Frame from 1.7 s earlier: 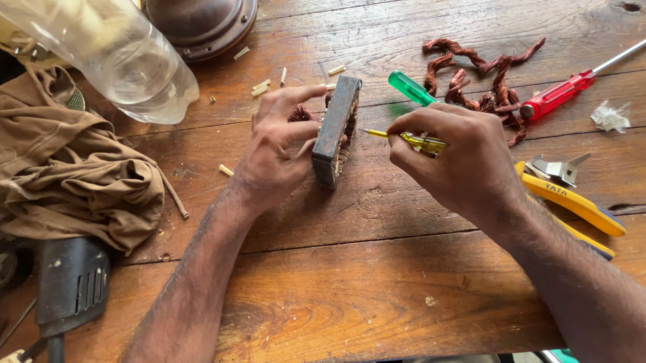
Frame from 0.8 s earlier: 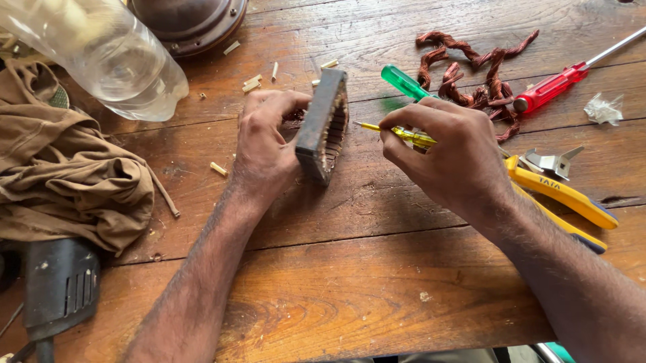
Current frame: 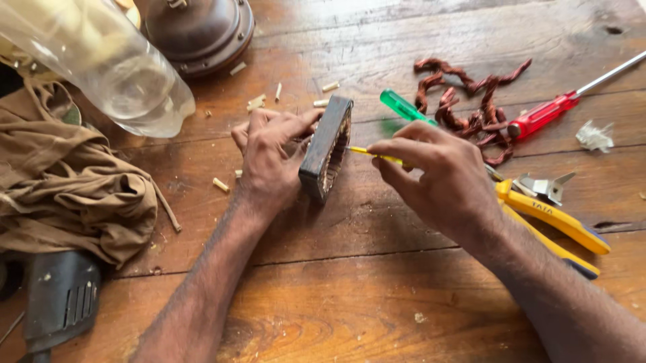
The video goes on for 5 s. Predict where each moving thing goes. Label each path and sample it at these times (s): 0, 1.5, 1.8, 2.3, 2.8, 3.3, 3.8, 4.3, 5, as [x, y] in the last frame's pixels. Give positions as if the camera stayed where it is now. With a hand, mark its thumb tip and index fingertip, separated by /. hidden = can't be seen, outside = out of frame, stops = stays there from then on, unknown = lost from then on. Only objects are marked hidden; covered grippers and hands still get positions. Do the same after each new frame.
dark metal motor stator with copper windings: [327, 148] [331, 139] [332, 143] [334, 143] [337, 139] [335, 143] stops
small yellow tester screwdriver: [394, 159] [395, 160] [380, 170] [383, 176] [388, 177] [396, 171] stops
left hand: [325, 141]/[321, 109] [333, 183]/[340, 158] [344, 191]/[326, 109] [332, 180]/[325, 101] [337, 185]/[326, 103] [334, 185]/[332, 136] [332, 182]/[320, 125] [340, 173]/[332, 107] [334, 175]/[331, 103]
right hand: [373, 162]/[373, 151] [376, 167]/[376, 149] [360, 178]/[354, 157] [371, 189]/[365, 168] [372, 190]/[374, 174] [383, 175]/[385, 165] [382, 171]/[384, 160] stops

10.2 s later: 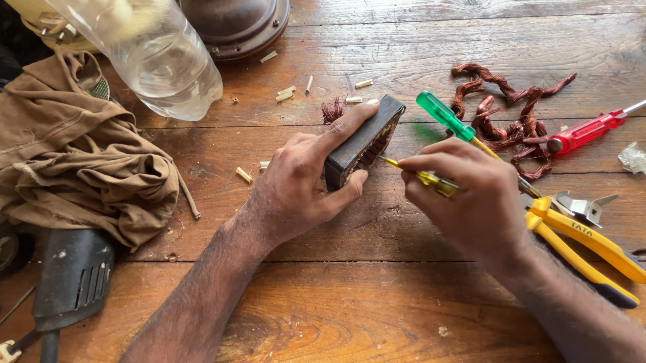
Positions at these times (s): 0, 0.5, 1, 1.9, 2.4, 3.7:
left hand: [364, 175]/[372, 101] [360, 174]/[359, 92] [365, 188]/[367, 153] [365, 190]/[369, 157] [364, 187]/[360, 143] [363, 187]/[362, 152]

